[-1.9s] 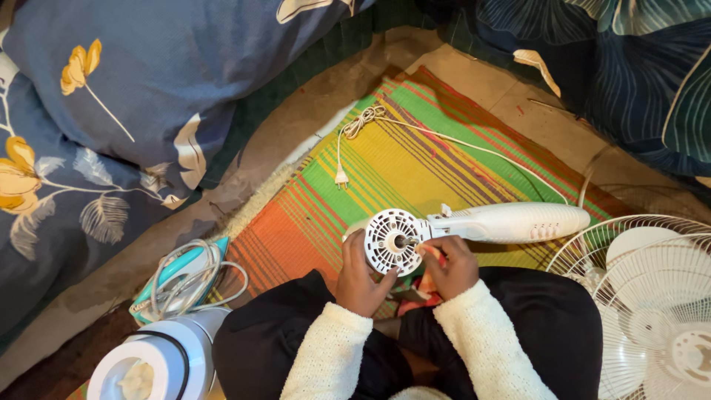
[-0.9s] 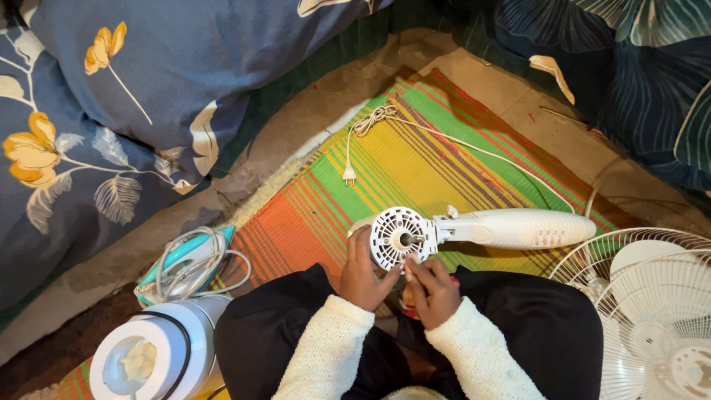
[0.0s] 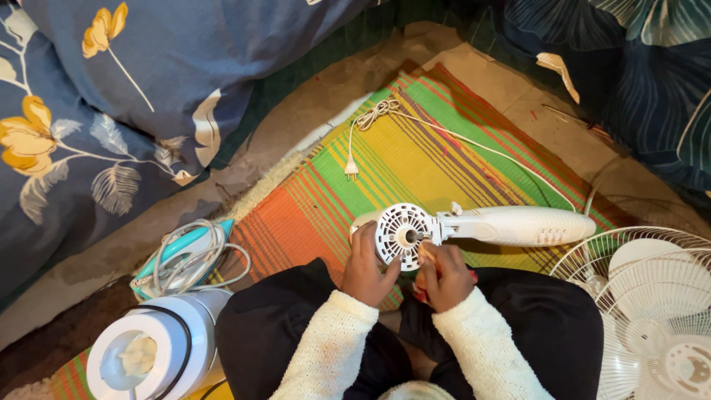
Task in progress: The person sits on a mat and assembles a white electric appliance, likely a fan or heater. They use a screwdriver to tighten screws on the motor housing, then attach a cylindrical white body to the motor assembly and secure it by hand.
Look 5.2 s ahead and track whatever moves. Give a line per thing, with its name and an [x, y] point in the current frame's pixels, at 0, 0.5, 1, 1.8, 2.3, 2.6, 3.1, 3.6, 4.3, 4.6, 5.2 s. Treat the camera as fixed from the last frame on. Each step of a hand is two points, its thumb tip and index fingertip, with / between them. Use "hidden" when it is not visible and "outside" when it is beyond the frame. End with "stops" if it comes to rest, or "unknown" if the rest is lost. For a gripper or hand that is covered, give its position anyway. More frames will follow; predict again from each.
left hand: [399, 259]/[375, 222] [396, 256]/[372, 220] [394, 241]/[379, 212] [397, 242]/[382, 208] [399, 242]/[382, 207] [398, 243]/[381, 208] [400, 244]/[383, 208] stops
right hand: [427, 259]/[426, 244] [425, 260]/[422, 245] [426, 246]/[422, 225] [416, 242]/[412, 224] [421, 241]/[422, 224] [411, 242]/[410, 226] [410, 257]/[417, 227] [414, 243]/[413, 232] [426, 242]/[427, 238] [425, 240]/[423, 235] [414, 241]/[418, 238]

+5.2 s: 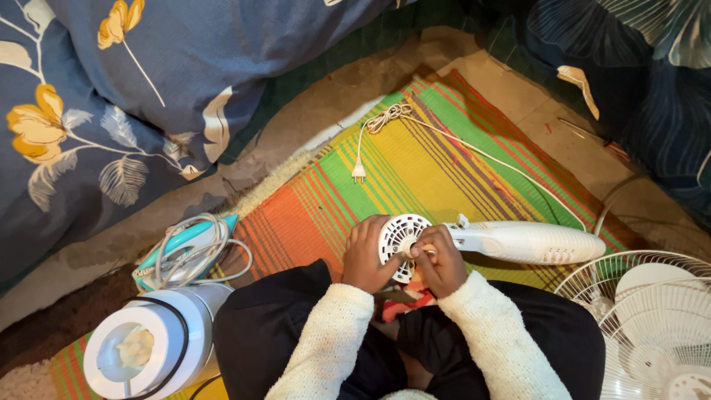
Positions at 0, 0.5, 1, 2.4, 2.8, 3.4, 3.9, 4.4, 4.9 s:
red patterned cloth: [414, 290] [413, 292] [413, 287] [412, 289] [412, 290] [417, 294] [431, 290] stops
right hand: [414, 250]/[418, 246] [409, 251]/[418, 243] [410, 250]/[422, 246] [410, 250]/[417, 243] [405, 249]/[417, 237] [412, 253]/[424, 244] [418, 258]/[419, 243] [420, 257]/[419, 245] [429, 266]/[422, 249]

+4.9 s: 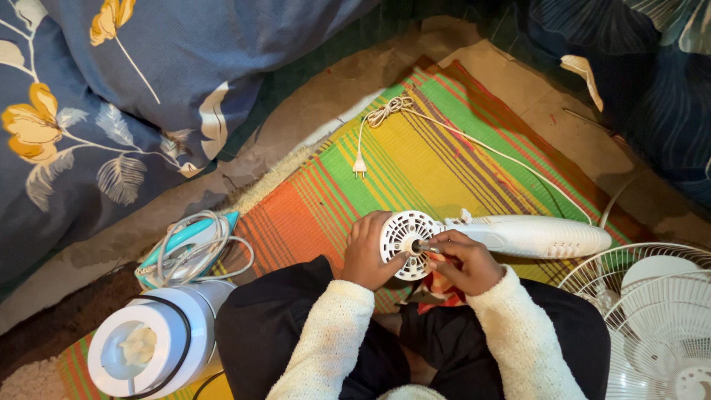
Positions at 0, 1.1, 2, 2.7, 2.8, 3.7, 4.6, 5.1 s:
right hand: [433, 265]/[426, 248] [413, 259]/[411, 235] [417, 253]/[424, 237] [423, 254]/[431, 241] [430, 251]/[440, 237] [442, 244]/[450, 234] [434, 245]/[435, 236] [434, 235]/[438, 232]

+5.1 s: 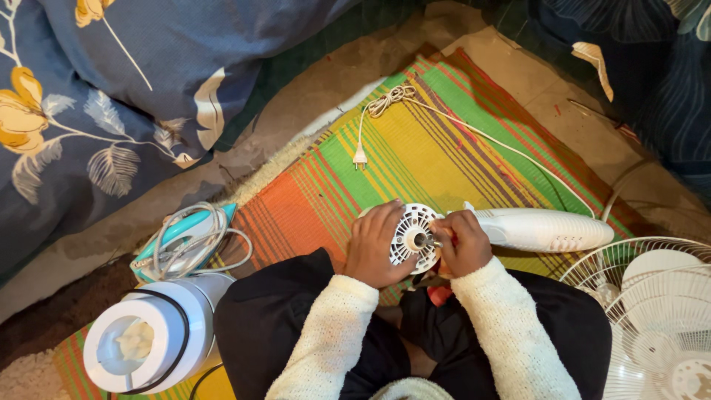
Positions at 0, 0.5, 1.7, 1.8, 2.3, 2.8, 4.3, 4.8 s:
right hand: [436, 228]/[440, 225] [440, 223]/[442, 218] [428, 223]/[430, 215] [426, 224]/[427, 215] [441, 247]/[422, 227] [439, 241]/[425, 226] [438, 239]/[423, 224] [436, 235]/[427, 223]

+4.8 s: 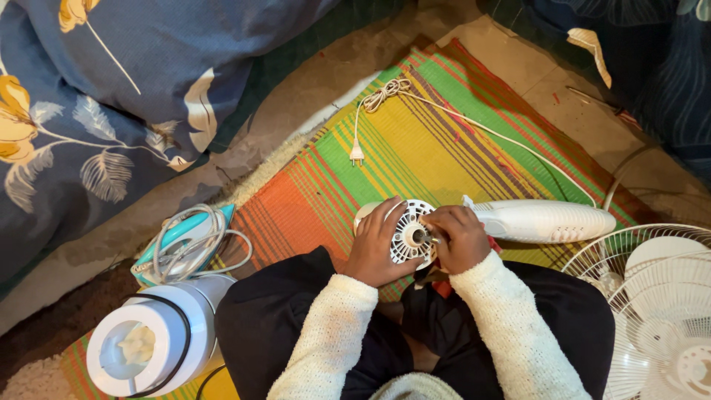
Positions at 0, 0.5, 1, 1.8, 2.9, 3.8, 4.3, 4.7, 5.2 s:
right hand: [436, 229]/[427, 218] [435, 229]/[431, 214] [442, 233]/[425, 216] [441, 234]/[423, 218] [438, 232]/[425, 217] [437, 235]/[424, 220] [437, 225]/[429, 211] [439, 213]/[436, 202] [440, 236]/[431, 216]

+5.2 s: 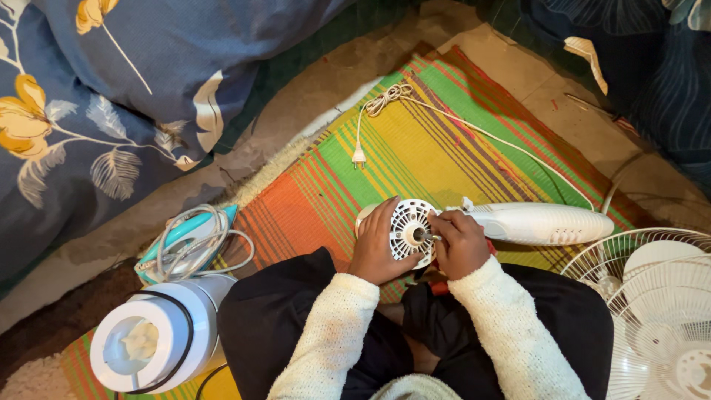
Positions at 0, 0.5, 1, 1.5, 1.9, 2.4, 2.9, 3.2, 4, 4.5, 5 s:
red patterned cloth: [439, 282] [436, 283] [433, 272] [432, 279] [430, 282] [427, 284] [421, 284] [418, 287] [434, 284] [426, 285] [420, 287]
left hand: [420, 256]/[396, 199] [420, 254]/[400, 201] [416, 243]/[396, 202] [421, 258]/[400, 203] [420, 257]/[400, 202] [413, 264]/[403, 203] [415, 263]/[403, 202] [413, 258]/[405, 203] [414, 255]/[402, 204] [413, 254]/[403, 203] [409, 253]/[413, 213]
right hand: [439, 238]/[430, 217] [435, 237]/[429, 225] [440, 216]/[436, 205] [429, 235]/[430, 226] [424, 245]/[423, 238] [414, 250]/[414, 242] [410, 247]/[411, 238] [403, 256]/[400, 245] [426, 259]/[419, 255] [414, 257]/[409, 251] [407, 258]/[400, 248]

